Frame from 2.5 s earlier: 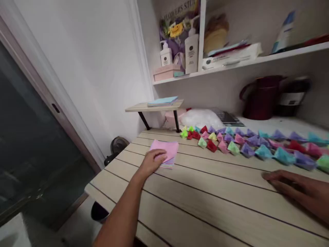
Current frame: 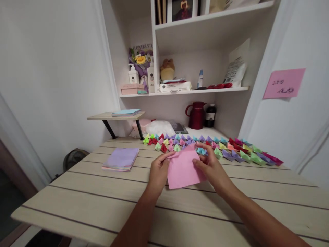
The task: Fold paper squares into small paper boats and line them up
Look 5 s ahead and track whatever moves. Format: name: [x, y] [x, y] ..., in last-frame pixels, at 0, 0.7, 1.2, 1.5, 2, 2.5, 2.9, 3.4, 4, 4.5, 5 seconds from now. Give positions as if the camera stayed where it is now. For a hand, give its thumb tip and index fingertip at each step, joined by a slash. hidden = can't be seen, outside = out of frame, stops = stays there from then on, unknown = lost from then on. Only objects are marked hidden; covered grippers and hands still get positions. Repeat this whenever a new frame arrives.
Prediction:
pink paper square: [184, 168] [192, 168] [182, 162] [183, 166] [183, 167] [179, 185] [188, 186] [190, 186] [189, 183] [189, 172] [185, 166]
left hand: [171, 159]/[173, 153] [187, 173]/[183, 157] [177, 164]/[176, 157] [176, 161]/[171, 162] [177, 160]/[171, 163] [168, 159]/[168, 163] [184, 190]/[186, 187] [184, 189]/[195, 184] [186, 188]/[195, 192] [190, 182]/[193, 173] [181, 161]/[181, 161]
right hand: [193, 159]/[195, 146] [200, 154]/[196, 155] [190, 164]/[187, 157] [194, 160]/[195, 160] [192, 166]/[193, 163] [192, 189]/[191, 191] [200, 188]/[197, 186] [194, 182]/[193, 177] [194, 181]/[192, 174] [191, 168]/[190, 166] [200, 152]/[191, 149]

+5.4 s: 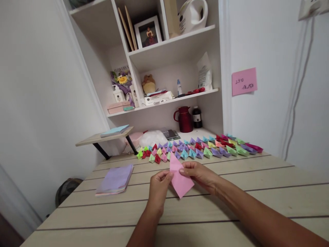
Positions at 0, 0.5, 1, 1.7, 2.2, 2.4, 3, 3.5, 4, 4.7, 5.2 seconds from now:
pink paper square: [179, 177] [189, 194] [186, 198] [185, 196] [179, 195] [177, 193] [179, 191] [180, 196] [183, 196] [187, 164] [181, 162]
left hand: [174, 173]/[176, 176] [172, 191]/[178, 190] [188, 225]/[188, 205] [185, 222]/[183, 204] [184, 222]/[185, 207] [183, 221]/[182, 200] [183, 219]/[187, 203] [183, 220]/[188, 205] [183, 222]/[191, 211] [186, 170]/[174, 156] [186, 165]/[175, 157]
right hand: [179, 172]/[180, 174] [189, 191]/[191, 190] [182, 191]/[180, 189] [193, 197]/[185, 193] [184, 193]/[188, 192] [183, 192]/[186, 189] [193, 178]/[192, 174] [183, 195]/[182, 188] [184, 201]/[183, 192] [185, 162]/[191, 163] [183, 163]/[187, 165]

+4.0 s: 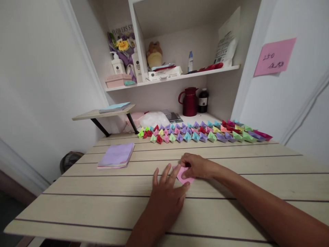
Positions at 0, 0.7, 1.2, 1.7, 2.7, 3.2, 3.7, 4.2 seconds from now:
pink paper square: [184, 175] [193, 146] [186, 143] [187, 147] [187, 147] [195, 154] [192, 152] [180, 145]
left hand: [184, 197]/[192, 188] [194, 151]/[182, 137] [193, 147]/[180, 138] [181, 146]/[181, 148] [187, 149]/[185, 154] [190, 151]/[187, 156] [188, 150]/[185, 154] [176, 145]/[178, 145]
right hand: [185, 179]/[185, 171] [191, 144]/[197, 145] [189, 145]/[193, 146] [187, 146]/[191, 146] [185, 149]/[187, 153] [189, 147]/[192, 146] [197, 136]/[195, 143] [195, 138]/[189, 133]

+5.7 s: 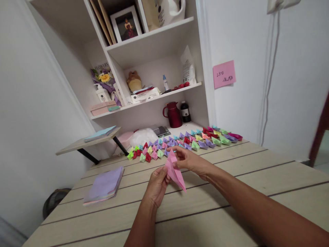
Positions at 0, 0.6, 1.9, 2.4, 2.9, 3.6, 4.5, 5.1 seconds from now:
pink paper square: [174, 170] [176, 181] [175, 195] [174, 198] [174, 197] [175, 194] [174, 193] [177, 193]
left hand: [168, 169]/[168, 177] [166, 174]/[167, 170] [160, 195]/[172, 192] [162, 193]/[170, 189] [173, 205]/[172, 193] [170, 197]/[171, 191] [168, 190]/[167, 199] [172, 196]/[172, 191]
right hand: [174, 168]/[168, 154] [174, 179]/[173, 177] [183, 192]/[173, 192] [177, 193]/[173, 196] [178, 196]/[172, 194] [177, 188]/[174, 188] [186, 196]/[173, 187] [178, 187]/[173, 184]

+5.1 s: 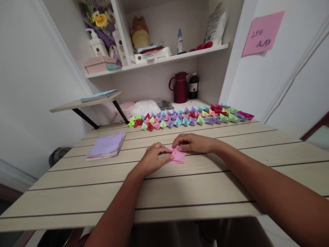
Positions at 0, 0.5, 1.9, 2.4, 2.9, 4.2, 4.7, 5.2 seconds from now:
pink paper square: [178, 156] [177, 155] [175, 154] [174, 154] [176, 153] [177, 153] [175, 152] [170, 147]
left hand: [173, 157]/[173, 154] [172, 158]/[172, 154] [164, 161]/[173, 149] [166, 153]/[171, 153] [171, 155]/[170, 154] [171, 156]/[174, 149] [170, 157]/[172, 151] [170, 153]/[164, 133]
right hand: [180, 150]/[174, 149] [178, 150]/[179, 151] [178, 150]/[179, 152] [179, 149]/[178, 151] [175, 149]/[179, 151] [176, 146]/[183, 144] [176, 147]/[176, 139] [172, 143]/[166, 131]

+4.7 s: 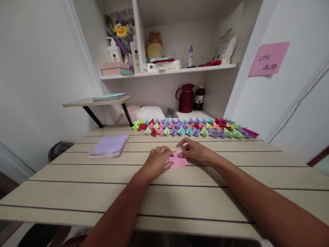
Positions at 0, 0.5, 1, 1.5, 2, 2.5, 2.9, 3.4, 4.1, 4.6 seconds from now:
pink paper square: [178, 160] [174, 154] [171, 143] [171, 143] [173, 147] [175, 146] [170, 161] [173, 157] [172, 156] [175, 154]
left hand: [172, 164]/[175, 158] [173, 160]/[169, 139] [165, 146]/[164, 147] [167, 146]/[160, 140] [174, 153]/[172, 152] [153, 148]/[156, 138] [163, 159]/[170, 160] [172, 165]/[171, 159] [173, 161]/[172, 158] [168, 155]/[167, 157]
right hand: [179, 155]/[180, 147] [176, 150]/[172, 138] [171, 146]/[169, 135] [174, 150]/[171, 148] [174, 151]/[173, 150] [177, 145]/[176, 146] [177, 159]/[172, 160] [182, 156]/[176, 155] [181, 157]/[178, 158] [177, 153]/[180, 157]

